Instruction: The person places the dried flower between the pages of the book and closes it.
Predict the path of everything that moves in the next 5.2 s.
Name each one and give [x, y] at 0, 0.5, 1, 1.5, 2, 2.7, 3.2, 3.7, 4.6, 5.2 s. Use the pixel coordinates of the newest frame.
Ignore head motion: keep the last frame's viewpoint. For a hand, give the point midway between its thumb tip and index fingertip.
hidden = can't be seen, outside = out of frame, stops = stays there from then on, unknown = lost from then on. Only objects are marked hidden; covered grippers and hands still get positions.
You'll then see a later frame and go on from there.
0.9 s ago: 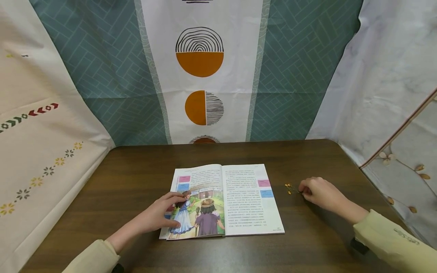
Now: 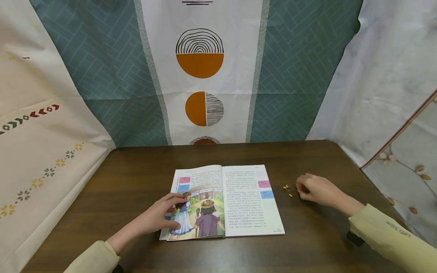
dried yellow flower sprig: [290, 190] [289, 189] [284, 180] [259, 179] [244, 181] [236, 181] stops
left hand: [183, 214] [183, 214] [183, 214] [182, 214] [182, 214] [182, 214] [183, 214] [183, 214] [179, 214] [173, 209]
right hand: [301, 192] [300, 192] [293, 184] [266, 183] [251, 183] [241, 186] [240, 186] [240, 186] [253, 194] [270, 202]

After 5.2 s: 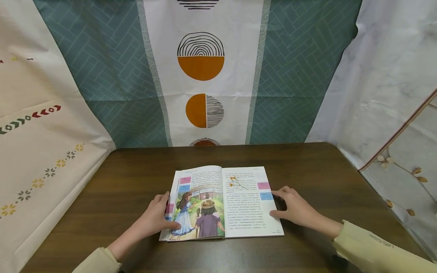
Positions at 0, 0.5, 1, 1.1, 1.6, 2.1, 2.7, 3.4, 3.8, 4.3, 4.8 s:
left hand: [173, 210] [174, 212] [172, 210] [172, 209] [175, 208] [174, 205] [173, 202] [173, 200] [172, 192] [175, 185] [175, 186]

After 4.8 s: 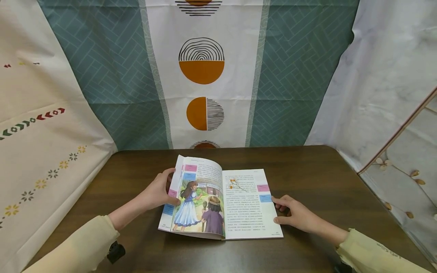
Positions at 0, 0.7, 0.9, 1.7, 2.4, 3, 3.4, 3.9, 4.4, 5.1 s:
illustrated paperback book: [223, 201] [223, 201] [224, 202] [226, 200] [227, 200] [228, 200] [232, 199] [236, 200] [240, 200] [245, 201]
left hand: [175, 187] [175, 186] [176, 184] [192, 173] [196, 179] [195, 174] [203, 175] [207, 171] [212, 171] [232, 170]

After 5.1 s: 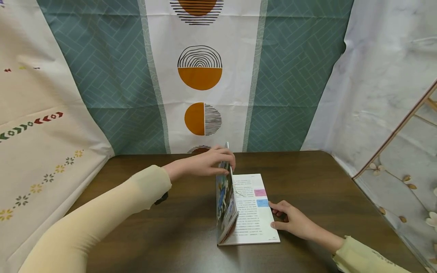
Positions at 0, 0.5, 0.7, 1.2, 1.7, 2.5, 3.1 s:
left hand: [229, 174] [247, 177] [252, 180] [262, 192] [264, 200] [264, 200] [255, 191]
right hand: [268, 213] [268, 213] [268, 214] [270, 220] [272, 221] [272, 220] [271, 217]

